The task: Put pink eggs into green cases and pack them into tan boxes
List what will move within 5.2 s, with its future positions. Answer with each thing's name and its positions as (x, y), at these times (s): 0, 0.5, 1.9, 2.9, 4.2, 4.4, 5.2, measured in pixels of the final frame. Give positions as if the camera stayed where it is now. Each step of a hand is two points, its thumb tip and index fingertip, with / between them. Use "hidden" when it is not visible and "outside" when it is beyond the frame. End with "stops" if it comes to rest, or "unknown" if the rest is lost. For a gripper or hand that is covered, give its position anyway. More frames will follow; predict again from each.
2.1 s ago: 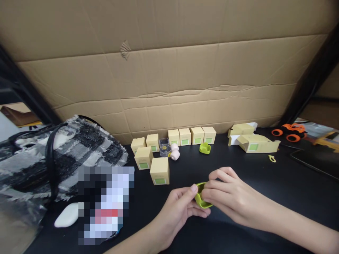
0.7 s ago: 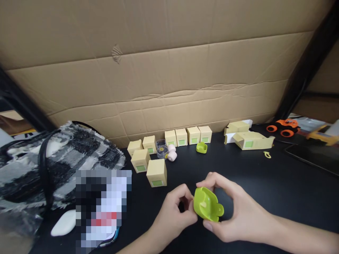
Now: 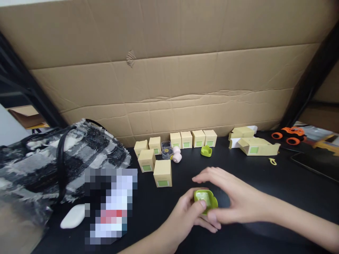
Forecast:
green case lid: (205, 201) (208, 211) (203, 207) (202, 207) (198, 200) (200, 201) (168, 149)
pale pink egg: (176, 157) (182, 161) (205, 200) (203, 201) (198, 200) (200, 201) hidden
left hand: (210, 198)/(210, 194) (208, 209)/(213, 199) (197, 193)/(212, 195) (196, 194)/(210, 205) (203, 193)/(203, 197) (203, 193)/(207, 192) (200, 197)/(210, 199)
right hand: (207, 203)/(196, 180) (185, 166)/(182, 164) (209, 209)/(195, 193) (204, 213)/(193, 195) (210, 212)/(201, 192) (208, 213)/(200, 190) (167, 152)/(163, 146)

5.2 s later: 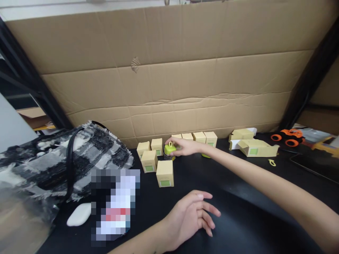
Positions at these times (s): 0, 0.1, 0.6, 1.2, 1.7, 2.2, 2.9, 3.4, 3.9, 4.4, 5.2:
green case lid: (170, 150) (172, 151) (201, 180) (208, 197) (203, 193) (203, 192) (205, 193) (205, 193) hidden hidden hidden
clear plastic case base: (169, 157) (171, 157) (202, 192) (202, 202) (200, 201) (202, 201) (205, 202) (205, 202) (205, 202) hidden hidden
tan box with green label: (257, 148) (257, 148) (257, 148) (257, 148) (257, 148) (251, 146) (227, 181) (222, 190) (222, 193) stops
left hand: (201, 195)/(211, 198) (203, 197)/(211, 197) (212, 210)/(192, 179) (211, 211)/(200, 185) (206, 208)/(199, 184) (204, 207)/(198, 183) (204, 196)/(180, 160) (182, 176)/(182, 158) (188, 183)/(194, 168) (191, 189)/(200, 173) (199, 202)/(208, 182)
right hand: (169, 153)/(165, 147) (171, 155)/(167, 149) (201, 188)/(196, 178) (211, 211)/(200, 193) (210, 192)/(199, 175) (244, 142)/(244, 137) (222, 185)/(205, 162) (215, 175)/(200, 180) (215, 179)/(202, 174) (216, 182)/(202, 175) (217, 187)/(209, 179)

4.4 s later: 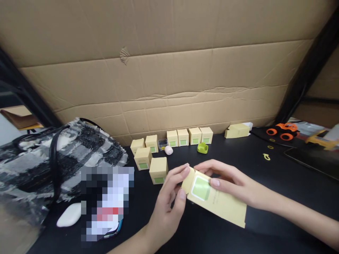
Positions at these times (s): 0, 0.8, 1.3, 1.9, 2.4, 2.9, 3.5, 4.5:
green case lid: hidden hidden hidden (212, 158) (210, 185) (202, 196) hidden hidden
clear plastic case base: hidden hidden hidden (204, 162) (201, 195) hidden hidden hidden
tan box with green label: (209, 193) (210, 194) (198, 188) (207, 199) (203, 205) (204, 201) (204, 195) (193, 176)
left hand: (182, 187)/(191, 171) (189, 201)/(199, 181) (195, 204)/(184, 159) (202, 219)/(198, 180) (206, 214)/(193, 184) (205, 214)/(192, 182) (204, 213)/(200, 190) (194, 199)/(182, 187)
right hand: (208, 180)/(195, 172) (208, 185)/(201, 177) (205, 190)/(193, 173) (211, 173)/(208, 148) (210, 205)/(199, 177) (207, 203)/(200, 199) (209, 186)/(199, 180) (200, 176)/(195, 162)

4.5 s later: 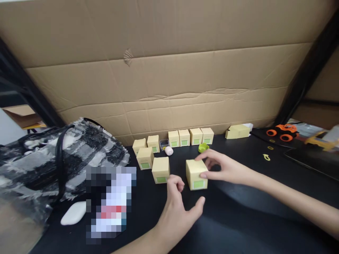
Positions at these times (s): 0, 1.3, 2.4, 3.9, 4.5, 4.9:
green case lid: (203, 147) (201, 187) (197, 182) (207, 193) (213, 210) (212, 195)
tan box with green label: (197, 174) (179, 160) stops
small yellow plastic loop: (266, 157) hidden (208, 179) hidden (198, 200) (209, 193)
left hand: (197, 198)/(185, 186) (206, 192)/(194, 178) (193, 178)/(197, 175) (208, 197)/(201, 195) (205, 208)/(198, 201) (201, 190)/(201, 186)
right hand: (202, 175)/(197, 162) (229, 150)/(226, 150) (210, 181)/(212, 181) (209, 190)/(210, 197) (213, 222)/(205, 199) (216, 204)/(205, 186)

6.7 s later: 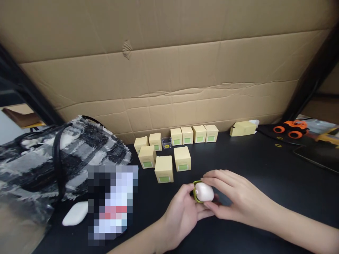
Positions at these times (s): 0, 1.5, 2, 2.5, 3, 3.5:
green case lid: (198, 192) (201, 205) (203, 195) (211, 203) (210, 213) (207, 194)
pale pink egg: (204, 192) (209, 206) (207, 201) (212, 210) (212, 228) hidden
clear plastic case base: (166, 143) (166, 143) (166, 143) (167, 140) (210, 176) (204, 206)
small yellow plastic loop: hidden hidden hidden hidden (212, 194) (207, 185)
left hand: (194, 184)/(209, 188) (202, 199)/(208, 199) (205, 189)/(210, 195) (219, 216)/(205, 197) (215, 218)/(210, 203) (214, 209)/(210, 185)
right hand: (209, 198)/(201, 184) (206, 212)/(201, 204) (210, 191)/(200, 172) (160, 142)/(158, 138) (220, 187)/(215, 179) (216, 222)/(203, 171)

